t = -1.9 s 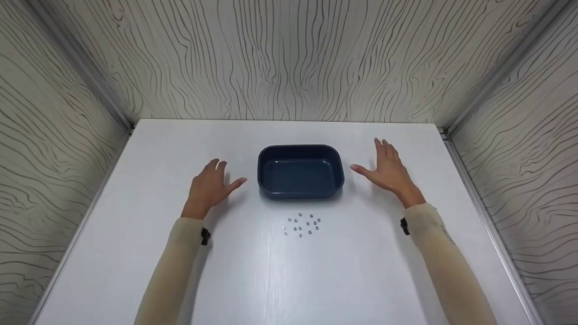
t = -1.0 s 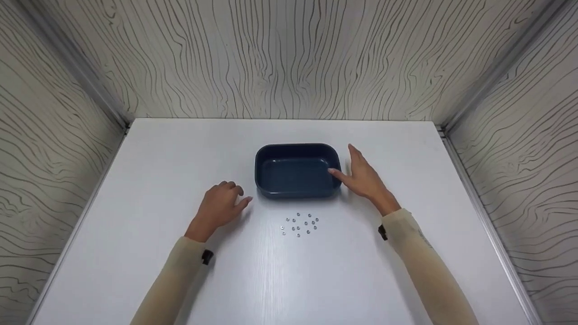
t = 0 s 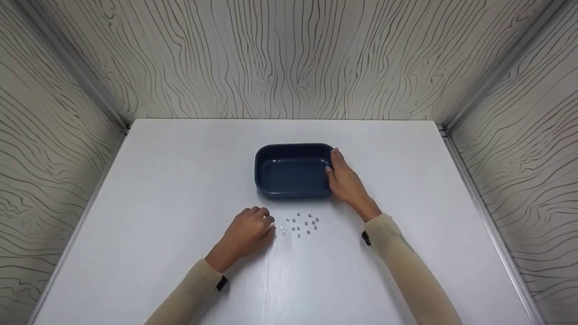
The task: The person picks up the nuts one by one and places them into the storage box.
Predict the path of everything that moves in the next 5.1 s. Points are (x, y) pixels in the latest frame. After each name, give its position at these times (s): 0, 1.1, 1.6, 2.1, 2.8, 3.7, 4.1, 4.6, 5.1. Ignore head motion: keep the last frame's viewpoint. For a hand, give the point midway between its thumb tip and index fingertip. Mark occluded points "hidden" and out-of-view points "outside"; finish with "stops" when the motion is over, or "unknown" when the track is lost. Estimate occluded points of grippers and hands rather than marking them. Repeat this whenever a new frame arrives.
left hand: (278, 231) (289, 243) (289, 245) (288, 247) stops

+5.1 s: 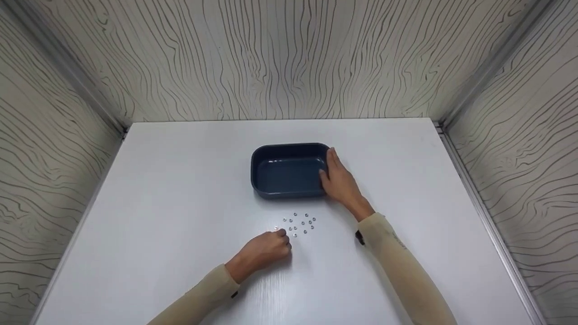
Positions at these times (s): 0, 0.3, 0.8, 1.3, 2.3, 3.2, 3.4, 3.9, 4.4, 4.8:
left hand: (288, 250) (290, 245) (288, 249) (286, 251) (294, 229) (297, 203) (299, 198) (295, 179) (292, 170) (288, 167)

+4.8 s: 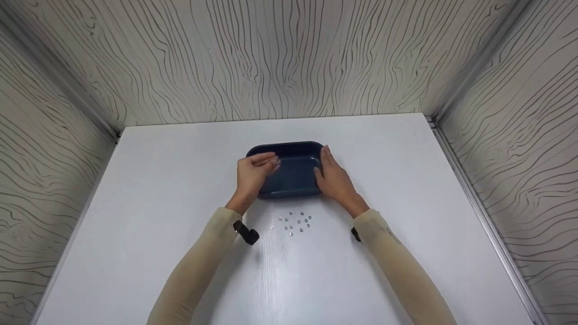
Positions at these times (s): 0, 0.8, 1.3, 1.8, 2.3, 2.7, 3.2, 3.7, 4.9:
left hand: (282, 166) (284, 170) (284, 169) (284, 171) (289, 183) (295, 201) (287, 223) (282, 235) (279, 239)

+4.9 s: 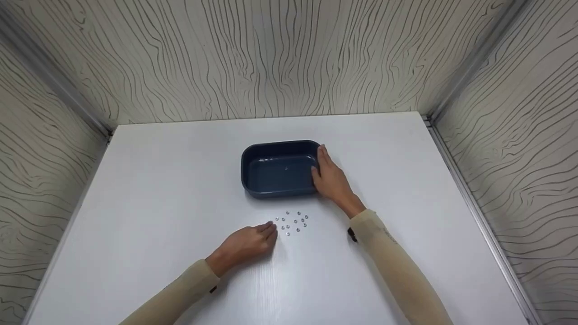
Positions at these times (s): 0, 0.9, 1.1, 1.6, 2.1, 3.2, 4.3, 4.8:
left hand: (276, 239) (275, 238) (276, 238) (276, 234) (279, 231) (287, 203) (281, 171) (279, 170)

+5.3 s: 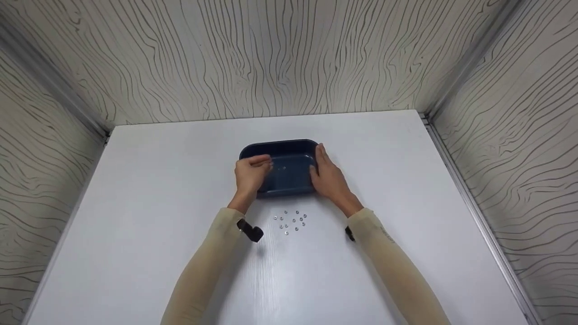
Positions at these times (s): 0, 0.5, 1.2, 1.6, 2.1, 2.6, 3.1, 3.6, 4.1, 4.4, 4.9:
left hand: (277, 168) (276, 168) (282, 185) (285, 209) (284, 227) (280, 227) (279, 228) (275, 233) (275, 233) (277, 232) (279, 227)

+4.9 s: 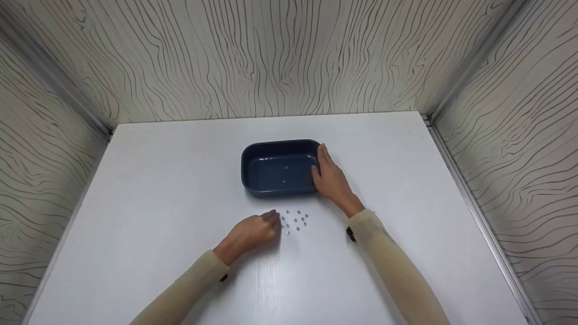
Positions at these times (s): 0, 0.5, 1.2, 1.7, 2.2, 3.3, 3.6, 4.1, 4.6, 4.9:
left hand: (281, 227) (283, 224) (286, 212) (288, 201) (288, 187) (278, 173) (274, 171) (275, 171) (278, 172) (282, 176)

